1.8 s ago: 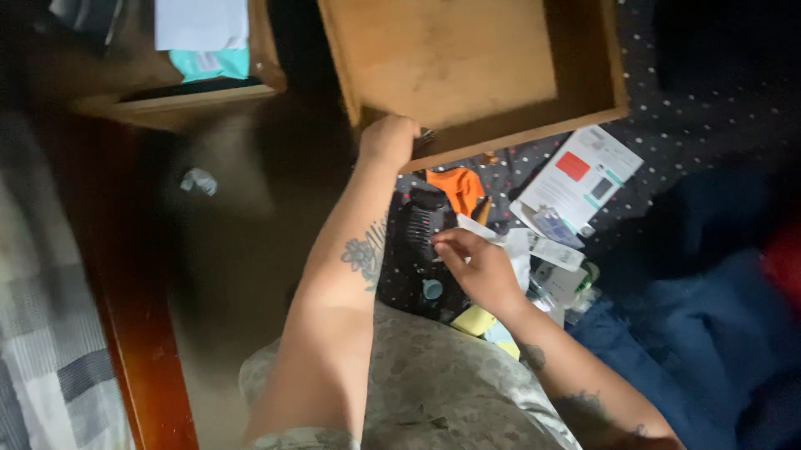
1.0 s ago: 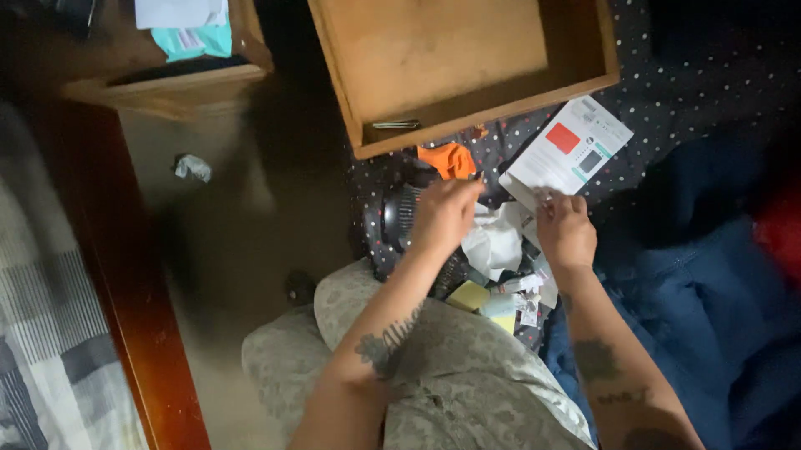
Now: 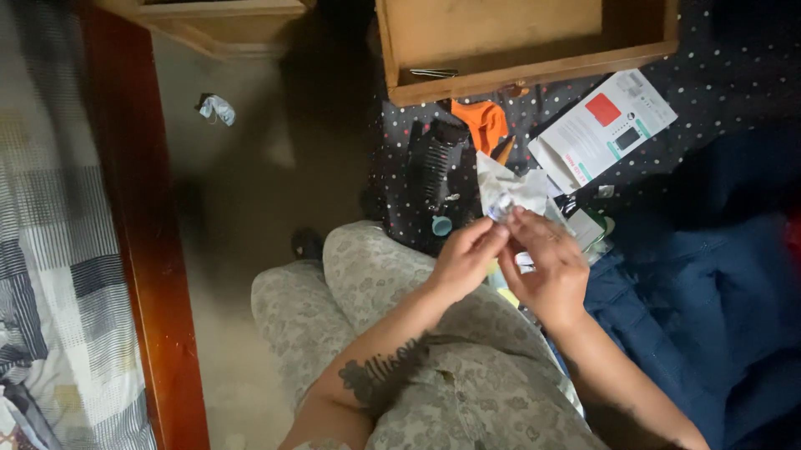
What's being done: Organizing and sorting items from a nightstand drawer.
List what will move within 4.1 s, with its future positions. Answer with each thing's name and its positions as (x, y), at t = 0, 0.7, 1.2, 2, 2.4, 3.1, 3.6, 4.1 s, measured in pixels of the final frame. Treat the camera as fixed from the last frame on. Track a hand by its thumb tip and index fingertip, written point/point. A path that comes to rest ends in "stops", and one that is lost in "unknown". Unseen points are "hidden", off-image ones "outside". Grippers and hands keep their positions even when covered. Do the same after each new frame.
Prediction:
wooden drawer: (526, 25) (526, 25) (526, 25) (526, 25) outside (528, 24) (536, 59) (536, 59)
pill blister pack: (502, 209) (502, 242) (498, 228) (515, 66) (518, 101) stops
white printed cardboard box: (602, 129) (602, 129) (602, 129) (602, 129) (602, 129) (604, 190) (566, 208) (564, 242)
left hand: (503, 235)/(510, 214) (485, 234)/(484, 231) (472, 218)/(475, 220) (432, 233)/(439, 229) (468, 138)/(471, 106) (450, 150)/(463, 128) (554, 254)/(566, 209) (536, 244)/(550, 229)
right hand: (504, 242)/(511, 220) (498, 259)/(499, 246) (508, 245)/(508, 229) (543, 65)/(537, 56) (560, 85)/(554, 78) (570, 182)/(567, 156) (606, 192)/(651, 180) (659, 239)/(649, 244)

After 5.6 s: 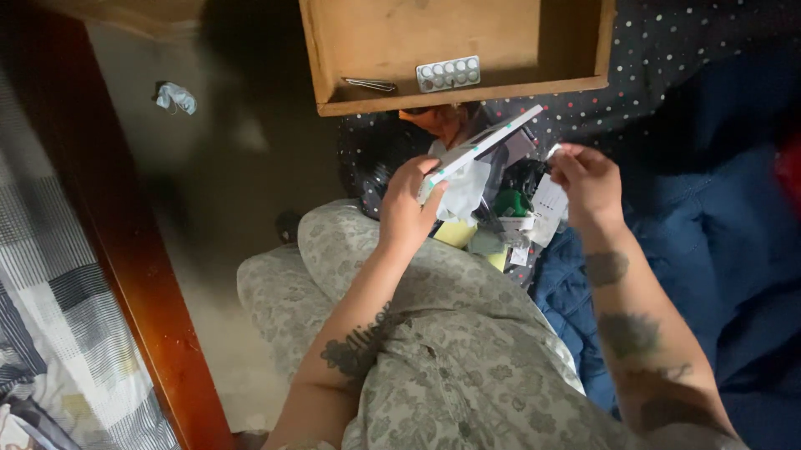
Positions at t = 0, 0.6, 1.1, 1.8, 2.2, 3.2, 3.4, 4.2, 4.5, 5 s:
white printed cardboard box: (482, 148) (462, 130) (470, 180) (495, 232) (563, 241) (552, 256) (572, 241) (519, 222) (489, 241) (441, 241)
narrow white sealed packet: hidden hidden (395, 172) (447, 215) (449, 188) (545, 17) (568, 4) (558, 26) stops
large crumpled white tissue: hidden hidden hidden hidden (549, 230) (537, 256) (556, 239) hidden hidden (519, 250)
left hand: (445, 184)/(434, 161) (430, 167)/(419, 152) (433, 180)/(425, 172) (460, 190)/(479, 194) (462, 193)/(478, 171) (541, 36)/(535, 28) (538, 55)/outside (514, 240)/(499, 183) (495, 240)/(506, 224) (474, 257)/(434, 212)
right hand: (559, 155)/(554, 153) (558, 175)/(553, 168) (604, 138)/(600, 134) (488, 274)/(511, 186) (521, 279)/(553, 212) (504, 302)/(561, 216) (519, 284)/(570, 207) (556, 263)/(558, 243) (528, 275)/(528, 267) (573, 267)/(575, 238)

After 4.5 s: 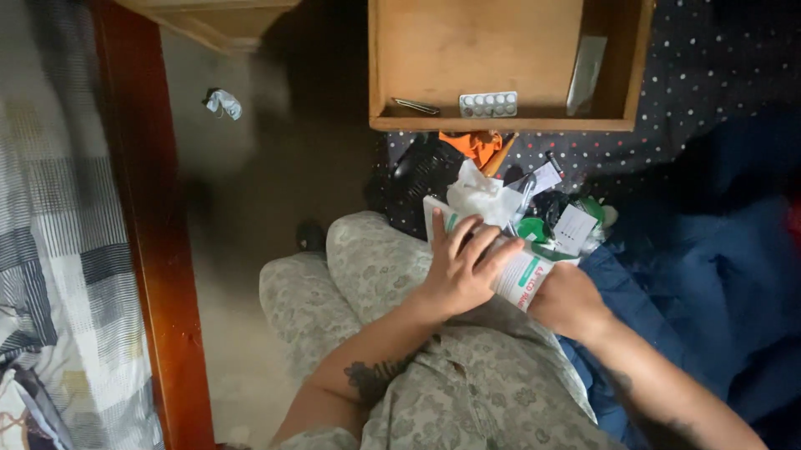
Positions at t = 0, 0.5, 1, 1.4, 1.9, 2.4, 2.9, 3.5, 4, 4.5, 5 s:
white printed cardboard box: (498, 259) (455, 252) (469, 267) (474, 266) (484, 268) (486, 266) (490, 264) (496, 262) (497, 258) (497, 256) (481, 255)
large crumpled white tissue: hidden (526, 270) (599, 289) (586, 264) (601, 272) (617, 272) (618, 278) (627, 295) (631, 289) (646, 287) (510, 282)
left hand: (503, 260)/(516, 243) (482, 272)/(451, 224) (479, 259)/(455, 221) (488, 266)/(464, 225) (493, 269)/(459, 218) (484, 262)/(466, 223) (496, 264)/(464, 213) stops
right hand: (532, 299)/(532, 291) (576, 290)/(580, 263) (686, 298)/(647, 262) (638, 257)/(605, 238) (577, 306)/(592, 242) (626, 252)/(595, 243) (621, 245)/(604, 257) (635, 259)/(615, 260) (669, 260)/(653, 260) (683, 265)/(671, 263) (534, 315)/(556, 302)

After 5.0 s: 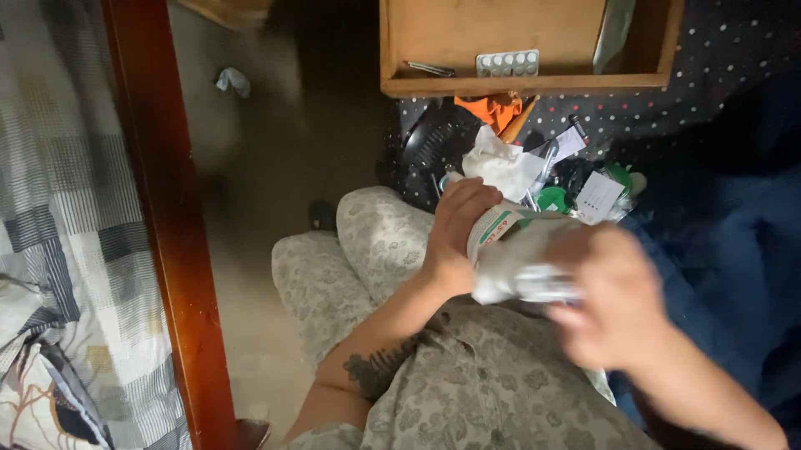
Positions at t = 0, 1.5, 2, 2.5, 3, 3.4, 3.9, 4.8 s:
white printed cardboard box: (503, 240) (429, 232) (450, 215) (438, 257) (440, 245) (427, 234) (420, 229) (420, 213)
white paper tissue: (502, 164) (503, 168) (621, 159) (539, 192) (470, 221) (421, 241) (413, 227) (414, 212)
grey roll-on deodorant bottle: (548, 155) (548, 155) (548, 155) (548, 155) (548, 155) (549, 163) (559, 169) (561, 165)
left hand: (517, 250)/(489, 201) (436, 260)/(405, 193) (452, 246)/(420, 174) (442, 291)/(453, 230) (454, 269)/(435, 208) (427, 274)/(395, 199) (417, 277)/(408, 198) (422, 261)/(407, 190)
right hand: (556, 303)/(582, 290) (516, 197)/(522, 166) (625, 186)/(671, 161) (454, 286)/(436, 280) (449, 296)/(448, 278) (532, 178)/(564, 171) (573, 164)/(554, 163) (563, 172)/(552, 146)

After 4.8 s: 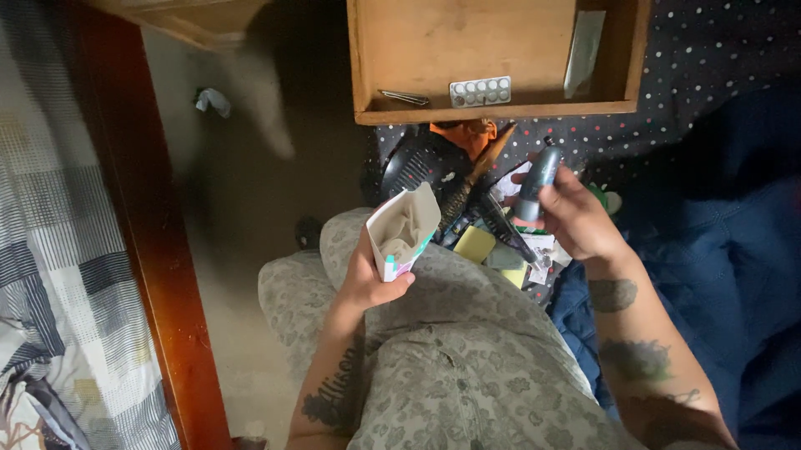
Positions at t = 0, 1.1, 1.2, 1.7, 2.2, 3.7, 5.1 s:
white printed cardboard box: (403, 233) (707, 129) (726, 128) (636, 106) stops
grey roll-on deodorant bottle: (537, 184) (757, 195) (763, 194) (615, 185) (531, 266) (479, 224) (425, 215)
slim clear purple spray tube: (507, 231) (507, 231) (507, 231) (507, 231) (501, 222) (445, 228) (345, 181)
long white and blue sachet: (511, 183) (511, 183) (511, 183) (511, 183) (511, 183) (511, 183) (488, 186)
left hand: (408, 278)/(391, 208) (464, 189)/(462, 172) (456, 200)/(459, 185) (470, 216)/(475, 213) (471, 209)/(480, 202) (479, 238)/(483, 222) (436, 219)/(437, 206)
right hand: (542, 186)/(531, 159) (718, 157)/(740, 168) (740, 163)/(751, 177) (588, 169)/(603, 173) (528, 274)/(527, 249) (502, 225)/(502, 208) (553, 167)/(543, 163)

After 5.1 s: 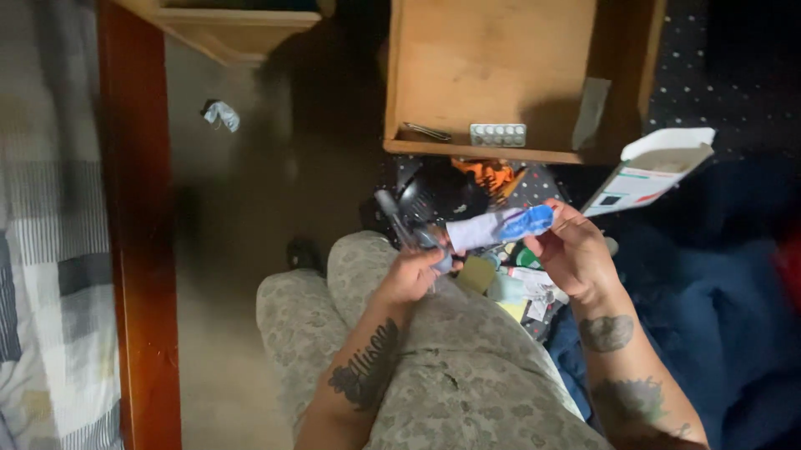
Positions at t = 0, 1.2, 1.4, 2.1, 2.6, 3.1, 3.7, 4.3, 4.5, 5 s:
grey roll-on deodorant bottle: (434, 247) (430, 241) (427, 240) (436, 232) (421, 225) (413, 219) (402, 217) (427, 243) (458, 280) (473, 289)
slim clear purple spray tube: (398, 222) (396, 235) (396, 234) (402, 226) (395, 216) (389, 216) (380, 215) (404, 217) (449, 254) (456, 269)
long white and blue sachet: (501, 226) (462, 207) (462, 213) (460, 103) (427, 88) (409, 109) stops
round hairbrush with wooden handle: (481, 210) (481, 210) (481, 210) (481, 210) (481, 210) (461, 238) (531, 242) (548, 273) (532, 278) (514, 265)
left hand: (441, 251)/(443, 238) (454, 252)/(442, 237) (450, 251)/(440, 237) (460, 244)/(448, 214) (448, 233)/(437, 225) (436, 227)/(424, 212) (424, 225)/(411, 209) (442, 245)/(441, 236) (475, 306)/(474, 296) (481, 310)/(486, 304)
right hand: (554, 210)/(545, 205) (477, 221)/(466, 217) (482, 222)/(466, 213) (470, 127)/(464, 122) (445, 102)/(447, 92) (462, 250)/(460, 237) (533, 267)/(551, 247) (603, 217)/(556, 213) (579, 221)/(533, 217) (541, 220)/(518, 209)

